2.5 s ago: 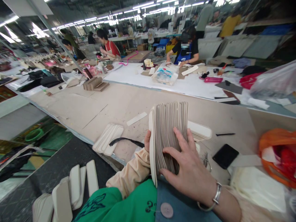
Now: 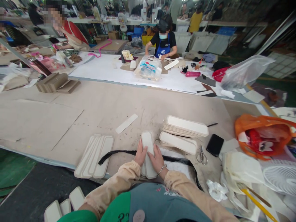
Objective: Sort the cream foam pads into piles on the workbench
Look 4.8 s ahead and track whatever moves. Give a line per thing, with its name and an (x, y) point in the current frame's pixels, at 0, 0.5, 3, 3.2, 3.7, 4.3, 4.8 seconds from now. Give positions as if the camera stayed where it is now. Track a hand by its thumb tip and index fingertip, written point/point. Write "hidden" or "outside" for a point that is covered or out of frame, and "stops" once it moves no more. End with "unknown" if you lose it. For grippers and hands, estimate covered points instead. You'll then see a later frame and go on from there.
stack of cream foam pads: (179, 143) (179, 143) (177, 148) (177, 151) (181, 157) (202, 179) (201, 187)
left hand: (147, 146)/(142, 140) (146, 147)/(142, 139) (173, 141)/(175, 142) (172, 143)/(177, 144) (170, 152)/(179, 151) (163, 153)/(205, 154) (162, 149)/(193, 153)
right hand: (149, 153)/(153, 144) (150, 153)/(153, 147) (190, 149)/(184, 143) (189, 156)/(185, 148) (194, 175)/(190, 154) (247, 210)/(218, 158) (241, 220)/(220, 169)

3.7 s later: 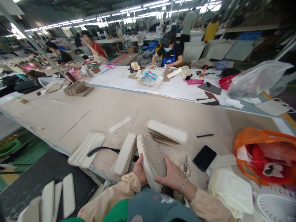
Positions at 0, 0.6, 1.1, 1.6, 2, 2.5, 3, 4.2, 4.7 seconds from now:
stack of cream foam pads: (152, 160) (124, 170) (114, 174) (109, 172) (106, 168) (112, 166) (114, 167) stops
left hand: (142, 153)/(153, 154) (107, 144)/(138, 150) (105, 140)/(127, 147) (103, 138)/(124, 145) (103, 137)/(118, 145) (104, 138)/(117, 144) (105, 139)/(121, 145) (105, 142)/(119, 147) (106, 141)/(117, 146)
right hand: (156, 179)/(162, 159) (132, 194)/(137, 152) (113, 195)/(125, 157) (107, 188)/(121, 155) (105, 183)/(116, 152) (127, 172)/(125, 148) (129, 172)/(122, 165) (113, 183)/(122, 171) (117, 179)/(122, 169)

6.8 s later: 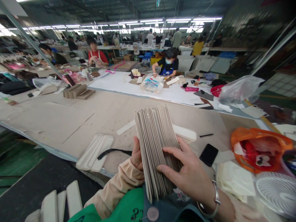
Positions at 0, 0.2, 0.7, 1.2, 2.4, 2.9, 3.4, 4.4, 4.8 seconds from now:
stack of cream foam pads: (158, 152) (158, 152) (158, 151) (158, 151) (155, 151) (155, 151) (155, 151) (159, 148) (166, 149)
thin bunch of cream foam pads: hidden hidden hidden hidden hidden hidden hidden (148, 158) (155, 157)
left hand: (136, 138)/(155, 135) (136, 137)/(155, 135) (136, 137)/(155, 135) (136, 137)/(156, 135) (135, 139)/(159, 137) (135, 138)/(162, 138) (135, 138)/(161, 138) (140, 139)/(160, 139) (147, 142)/(159, 144)
right hand: (161, 166)/(163, 150) (160, 165)/(163, 150) (161, 165)/(163, 150) (162, 164)/(163, 149) (162, 166)/(155, 159) (155, 174)/(157, 159) (157, 174)/(156, 159) (157, 159)/(167, 132) (163, 159)/(173, 135)

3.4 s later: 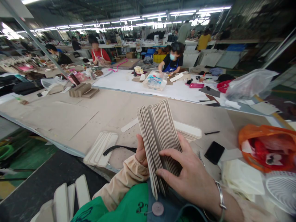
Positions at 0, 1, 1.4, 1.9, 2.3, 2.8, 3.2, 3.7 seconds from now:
stack of cream foam pads: (160, 147) (162, 144) (170, 145) (181, 160) (175, 165) (172, 160) (173, 159) (176, 156)
thin bunch of cream foam pads: hidden (153, 153) (159, 153) (122, 146) (120, 142) (119, 139) stops
left hand: (139, 134)/(166, 134) (144, 135)/(164, 136) (151, 138)/(163, 141) (121, 138)/(127, 140) unknown
right hand: (162, 169)/(161, 155) (161, 155)/(171, 129) (168, 155)/(177, 131) (182, 171)/(189, 155) (178, 175)/(183, 158) (175, 176)/(181, 161) (176, 175)/(182, 159) (177, 175)/(188, 155)

